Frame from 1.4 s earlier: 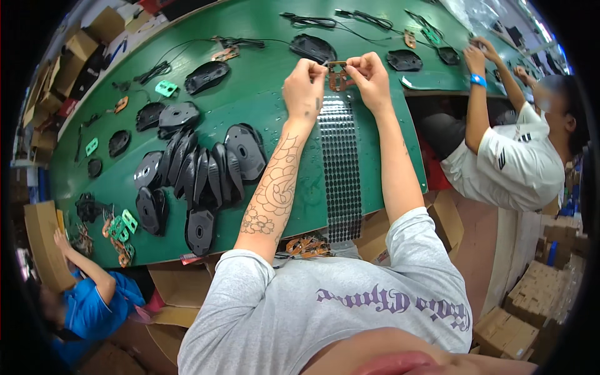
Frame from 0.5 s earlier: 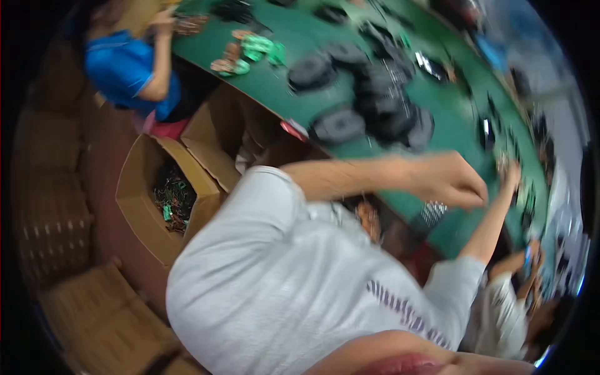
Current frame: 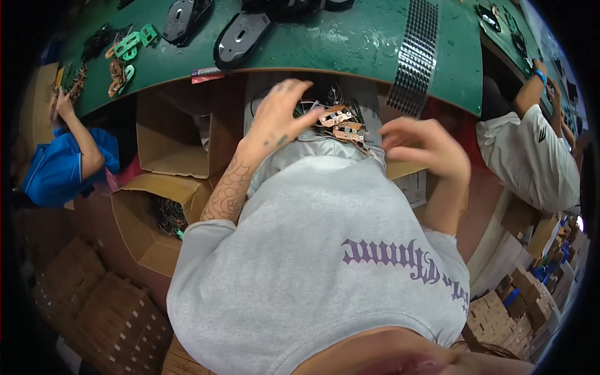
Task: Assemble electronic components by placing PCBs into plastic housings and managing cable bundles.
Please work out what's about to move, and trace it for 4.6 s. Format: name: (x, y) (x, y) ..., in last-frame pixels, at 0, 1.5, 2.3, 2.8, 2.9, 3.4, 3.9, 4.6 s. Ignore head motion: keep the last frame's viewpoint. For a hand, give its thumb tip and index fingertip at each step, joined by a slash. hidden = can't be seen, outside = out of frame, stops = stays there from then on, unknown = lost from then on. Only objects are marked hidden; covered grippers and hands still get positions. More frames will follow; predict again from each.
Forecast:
bundle of black USB cables with circuit boards: (330, 112) (268, 100) outside outside outside outside outside outside
white cable tie: hidden (271, 154) outside outside outside outside outside outside
left hand: (301, 105)/(294, 80) (223, 190)/(179, 46) outside outside outside outside outside outside
right hand: (398, 143)/(390, 124) (304, 42)/(113, 22) outside outside outside outside outside outside

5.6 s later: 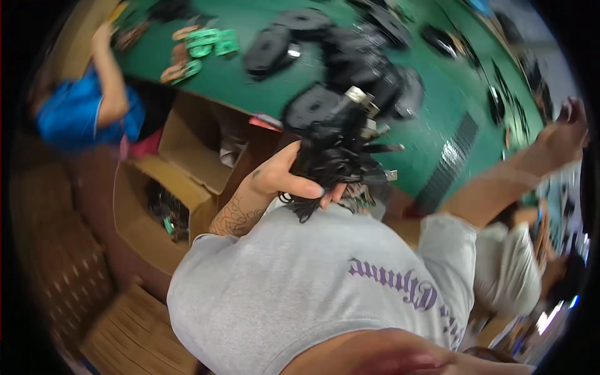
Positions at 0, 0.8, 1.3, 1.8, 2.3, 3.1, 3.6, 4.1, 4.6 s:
bundle of black USB cables with circuit boards: (336, 155) (225, 150) (256, 125) (330, 164) (310, 150) (287, 172) (238, 182) (67, 115) (81, 94)
left hand: (313, 198)/(347, 156) (237, 161)/(242, 137) (265, 146)/(278, 123) (324, 185)/(328, 177) (310, 175)/(328, 170) (286, 188)/(313, 162) (208, 187)/(211, 152) (55, 120)/(64, 92) (64, 105)/(82, 65)

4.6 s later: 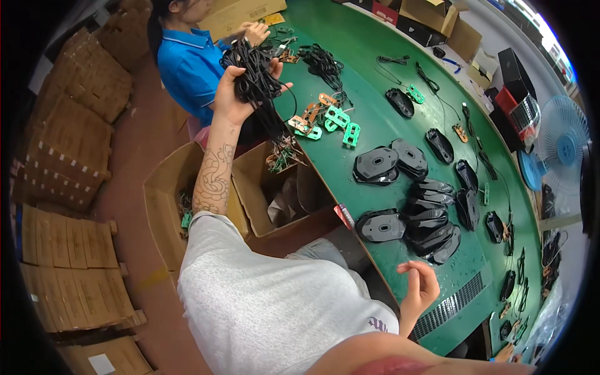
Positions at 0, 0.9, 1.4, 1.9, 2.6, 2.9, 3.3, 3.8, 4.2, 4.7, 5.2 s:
bundle of black USB cables with circuit boards: (255, 77) (300, 115) (298, 112) (302, 101) (314, 53) (316, 35) (330, 45) (338, 47) (323, 41) stops
clear sheet of black adhesive pads: (450, 305) (450, 305) (450, 305) (450, 305) (450, 305) (450, 305) (450, 305) (450, 305) (450, 305) (479, 286) (469, 285)
left hand: (239, 70)/(268, 56) (284, 122)/(297, 109) (273, 108)/(284, 100) (269, 97)/(280, 89) (297, 39)/(309, 41) (305, 15)/(314, 20) (327, 37)/(320, 42) (364, 58)/(361, 42) (438, 110)/(441, 96) (479, 291)/(492, 280) (477, 286)/(492, 274)
right hand: (406, 271)/(406, 262) (304, 106)/(303, 113) (294, 87)/(294, 94) (280, 83)/(282, 88) (304, 26)/(298, 40) (330, 29)/(324, 42) (416, 123)/(406, 116) (536, 294)/(540, 290) (528, 306)/(534, 305) (499, 273)/(502, 271) (499, 268)/(502, 267)

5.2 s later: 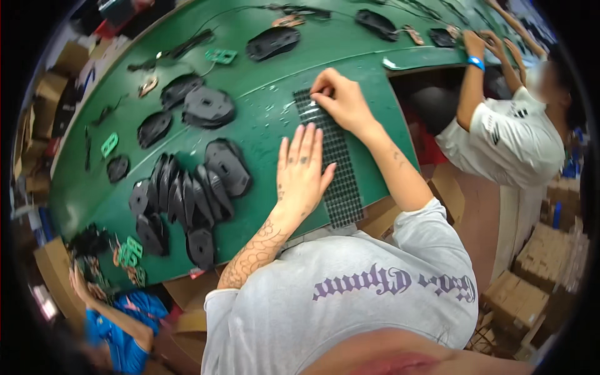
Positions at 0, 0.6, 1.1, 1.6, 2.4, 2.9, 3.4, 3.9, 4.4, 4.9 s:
orange circuit board with cable: (288, 21) (288, 21) (288, 21) outside (313, 34) (319, 38) (327, 30) stops
left hand: (328, 166)/(315, 133) (326, 167)/(312, 135) (301, 42)/(289, 38) (313, 12)/(300, 14) (316, 37)/(314, 35) (319, 43)/(315, 39) (312, 52)/(308, 44) (326, 83)/(324, 80) (324, 82)/(321, 82) (321, 83)/(317, 81)
right hand: (315, 101)/(316, 95) (310, 95)/(309, 84) (338, 46)/(351, 42) (355, 29)/(366, 26) (337, 30)/(352, 22) (340, 33)/(355, 27) (343, 33)/(356, 31) stops

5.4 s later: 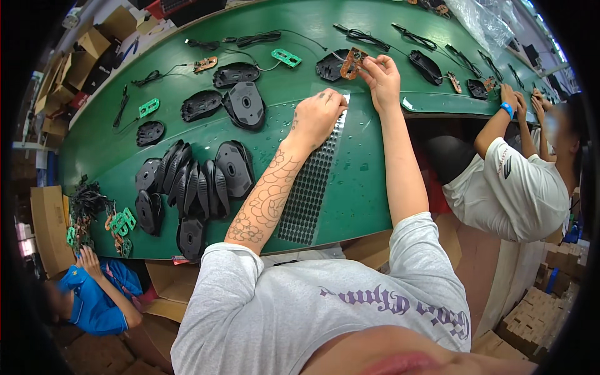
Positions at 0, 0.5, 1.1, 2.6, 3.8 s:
orange circuit board with cable: (352, 64) (350, 68) (353, 66) (386, 65) (386, 65)
green and orange circuit board with cable: (286, 57) (286, 57) (286, 57) (286, 57) (286, 81)
left hand: (340, 105)/(338, 102) (332, 64)/(329, 61) (337, 62)/(333, 59) (293, 72)/(298, 61) (292, 87)/(293, 84)
right hand: (369, 62)/(377, 60) (361, 65)/(371, 62) (363, 63)/(374, 62) (354, 87)/(355, 79) (310, 117)/(314, 110)

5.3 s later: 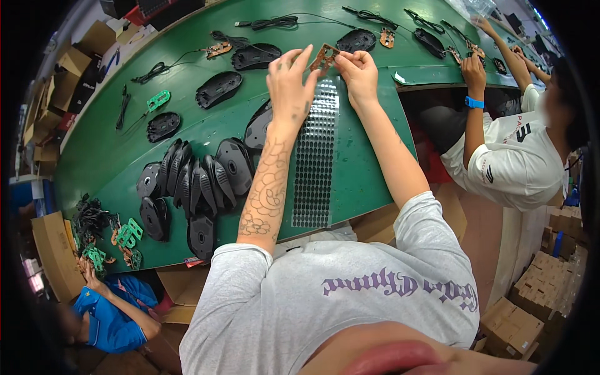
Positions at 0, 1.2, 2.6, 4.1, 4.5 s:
green and orange circuit board with cable: (324, 56) (329, 61) (316, 23) (336, 51) (336, 51)
orange circuit board with cable: (218, 49) (218, 49) (218, 49) (222, 85) (261, 117)
left hand: (312, 65)/(311, 57) (328, 88)/(326, 82) (311, 28)/(315, 27) (228, 65)/(224, 54) (259, 84)/(264, 72)
right hand: (339, 60)/(352, 60) (343, 62)/(355, 59) (355, 69)/(364, 61) (316, 104)/(330, 99) (297, 83)/(316, 78)

